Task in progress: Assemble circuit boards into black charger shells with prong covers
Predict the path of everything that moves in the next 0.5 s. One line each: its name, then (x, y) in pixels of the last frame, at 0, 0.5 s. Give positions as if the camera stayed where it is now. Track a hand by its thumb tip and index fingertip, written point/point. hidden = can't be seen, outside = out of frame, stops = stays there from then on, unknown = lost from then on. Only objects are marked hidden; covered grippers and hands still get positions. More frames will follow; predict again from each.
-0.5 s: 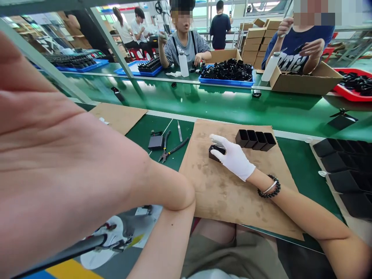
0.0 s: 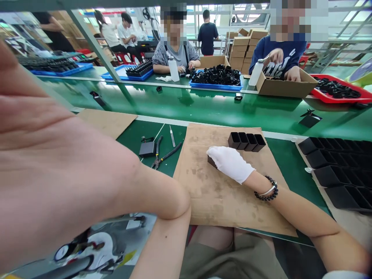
right hand: (212, 156)/(209, 158) (212, 158)/(206, 149)

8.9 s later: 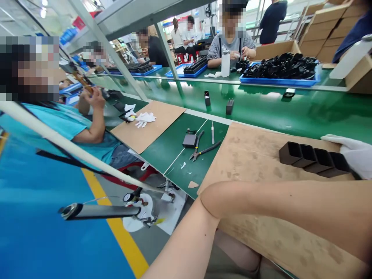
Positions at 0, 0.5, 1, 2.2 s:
black charger shell: (289, 153) (289, 153) (289, 153) outside

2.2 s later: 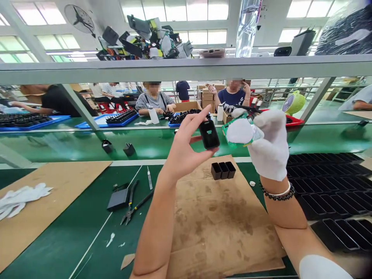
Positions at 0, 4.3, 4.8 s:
black charger shell: (209, 134) (221, 156) (219, 157)
green circuit board with prong cover: (241, 130) hidden (238, 164)
left hand: (217, 147)/(214, 109) (233, 175)/(247, 135) (234, 175)/(244, 141)

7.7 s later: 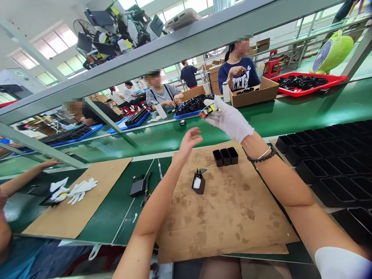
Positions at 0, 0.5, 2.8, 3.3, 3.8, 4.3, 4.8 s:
black charger shell: (218, 158) (201, 142) (175, 137) (172, 139) (180, 131) (195, 120) (206, 152)
green circuit board with prong cover: (209, 110) (210, 107) hidden hidden hidden (210, 115) (201, 147)
left hand: (202, 138)/(201, 129) (213, 147)/(205, 141) (184, 139)/(182, 112) (179, 141)/(181, 112) (193, 134)/(184, 110) (211, 136)/(202, 106) (209, 167)/(202, 138)
right hand: (206, 95)/(201, 103) (208, 90)/(203, 95) unknown

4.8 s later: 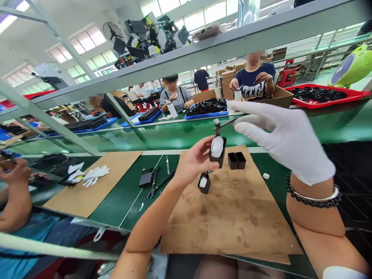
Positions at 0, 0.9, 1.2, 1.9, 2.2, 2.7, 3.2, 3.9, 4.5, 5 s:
black charger shell: (217, 152) (186, 221) (200, 220) (235, 210) (229, 210) (218, 230) (219, 229) (224, 226) (222, 222) (226, 220)
green circuit board with prong cover: (217, 146) (189, 215) (202, 213) hidden hidden hidden hidden hidden hidden hidden
left hand: (220, 166)/(215, 139) (197, 232)/(188, 208) (209, 228)/(200, 209) (194, 223)/(193, 212) (196, 222)/(197, 214) (225, 243)/(217, 212) (224, 242)/(216, 211) (216, 239)/(207, 213) (207, 232)/(212, 218) (206, 231)/(204, 216)
right hand: (234, 126)/(228, 103) (185, 214)/(184, 199) (202, 216)/(198, 212) (241, 214)/(239, 210) (240, 217)/(235, 209) (222, 247)/(212, 223) (217, 245)/(213, 224) (217, 231)/(214, 213) (222, 230)/(215, 215) (227, 228)/(222, 215)

